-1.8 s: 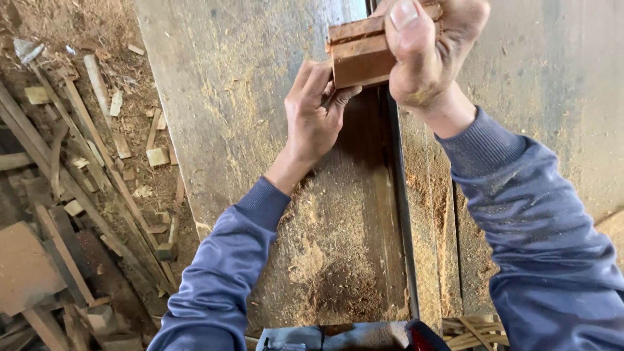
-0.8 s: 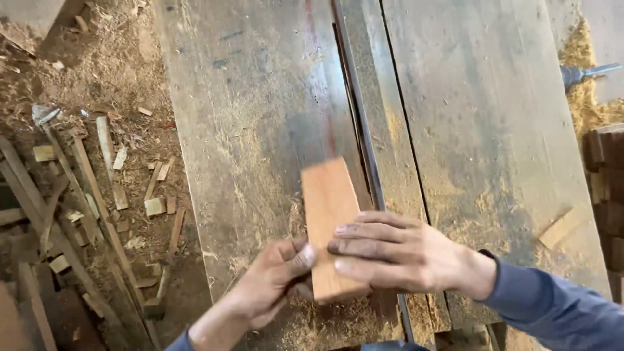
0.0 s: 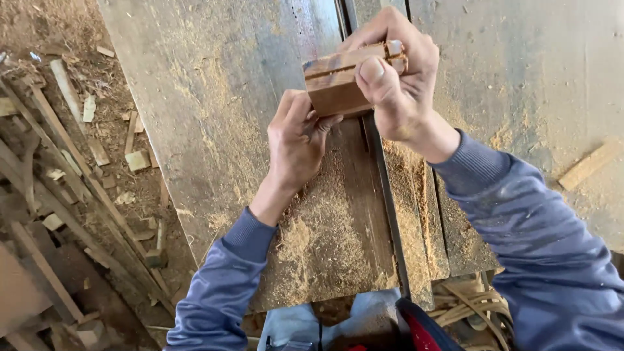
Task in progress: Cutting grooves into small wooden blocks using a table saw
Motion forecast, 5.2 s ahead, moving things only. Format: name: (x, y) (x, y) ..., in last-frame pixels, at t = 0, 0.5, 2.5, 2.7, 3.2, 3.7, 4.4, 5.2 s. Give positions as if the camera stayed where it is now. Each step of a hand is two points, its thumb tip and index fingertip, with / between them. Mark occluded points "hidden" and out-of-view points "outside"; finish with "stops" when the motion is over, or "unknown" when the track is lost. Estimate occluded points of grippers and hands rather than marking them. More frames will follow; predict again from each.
reddish-brown wooden block: (349, 80) (347, 58) (327, 49) (346, 89) (357, 84) (344, 57) (327, 31) outside
left hand: (336, 110)/(322, 102) (333, 90)/(320, 81) (314, 124)/(261, 74) (332, 130)/(320, 109) (334, 110)/(325, 102) (328, 87)/(318, 74) (325, 67)/(313, 45) (316, 18)/(304, 0)
right hand: (374, 63)/(353, 56) (376, 36)/(370, 43) (326, 98)/(275, 2) (333, 126)/(296, 73) (359, 63)/(345, 72) (349, 26)/(383, 45) outside/(355, 18) unknown

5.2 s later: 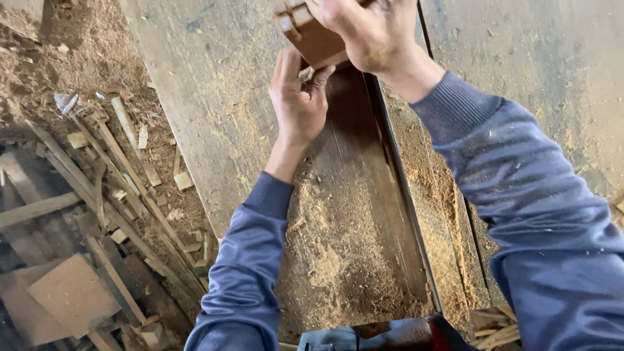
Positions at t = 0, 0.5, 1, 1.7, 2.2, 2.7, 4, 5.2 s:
reddish-brown wooden block: (317, 34) (312, 83) (389, 216) (365, 163) (345, 121) (338, 96) outside outside
left hand: (329, 61)/(317, 47) (322, 111)/(314, 83) (358, 207)/(339, 167) (350, 159)/(342, 142) (350, 130)/(329, 109) (344, 114)/(328, 107) (302, 1)/outside outside

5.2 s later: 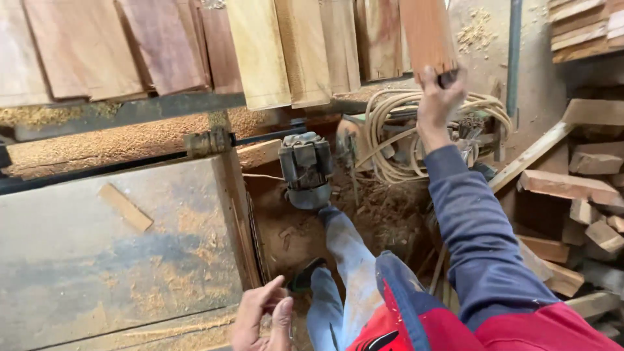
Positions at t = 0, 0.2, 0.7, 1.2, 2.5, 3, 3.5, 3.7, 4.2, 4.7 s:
reddish-brown wooden block: (429, 37) (415, 25) (386, 29) (389, 23) hidden hidden hidden hidden hidden hidden
yellow wooden block: (302, 51) (302, 51) (302, 51) (302, 51) outside outside outside (125, 349) outside outside
left hand: (285, 300)/(280, 280) (296, 265)/(291, 250) (302, 244)/(294, 229) (318, 229)/(312, 218) outside outside unknown
right hand: (428, 68)/(439, 68) (421, 54)/(433, 49) (397, 72)/(391, 58) (351, 75)/(359, 56) outside outside outside outside outside outside

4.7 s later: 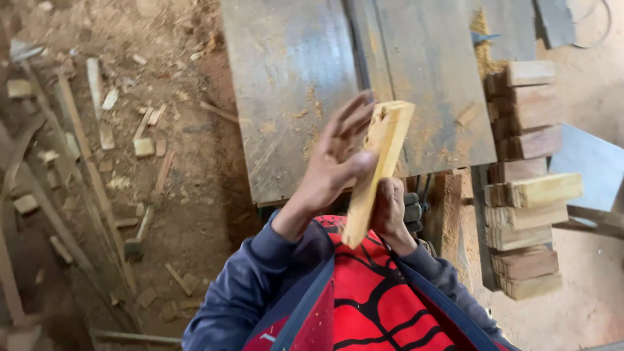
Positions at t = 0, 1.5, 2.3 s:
yellow wooden block: (378, 171) (289, 111) (307, 80)
left hand: (372, 154)/(363, 97) (297, 145)/(292, 126) (339, 96)/(324, 82)
right hand: (383, 175)/(371, 195) (343, 190)/(356, 162) (429, 81)/(424, 93)

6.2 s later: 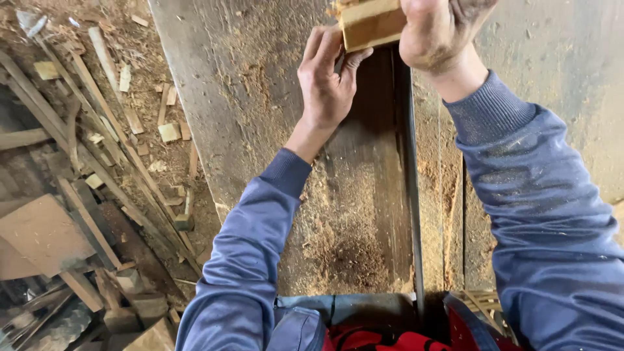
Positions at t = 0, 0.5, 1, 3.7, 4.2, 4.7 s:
yellow wooden block: (372, 23) outside (359, 241) (363, 9) (349, 76) (337, 135)
left hand: (364, 44)/(352, 31) (343, 2)/outside (337, 291)/(354, 269) (357, 29)/(341, 32) (369, 130)/(343, 78) (355, 183)/(337, 170)

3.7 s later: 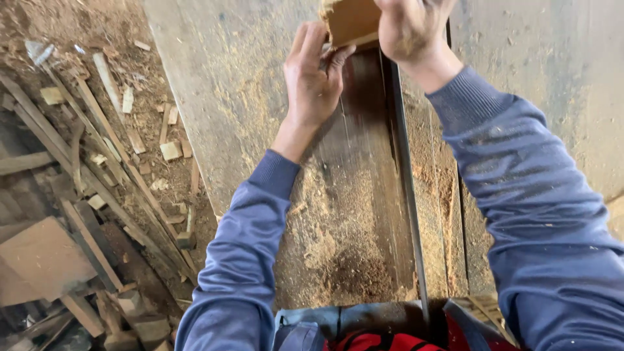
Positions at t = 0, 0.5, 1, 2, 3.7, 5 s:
yellow wooden block: (353, 21) (343, 84) (334, 142) outside (388, 118) (363, 66)
left hand: (348, 41)/(333, 44) (363, 131)/(335, 84) (353, 188)/(335, 176) (351, 308)/(352, 281) (369, 130)/(360, 119) (362, 87)/(352, 64)

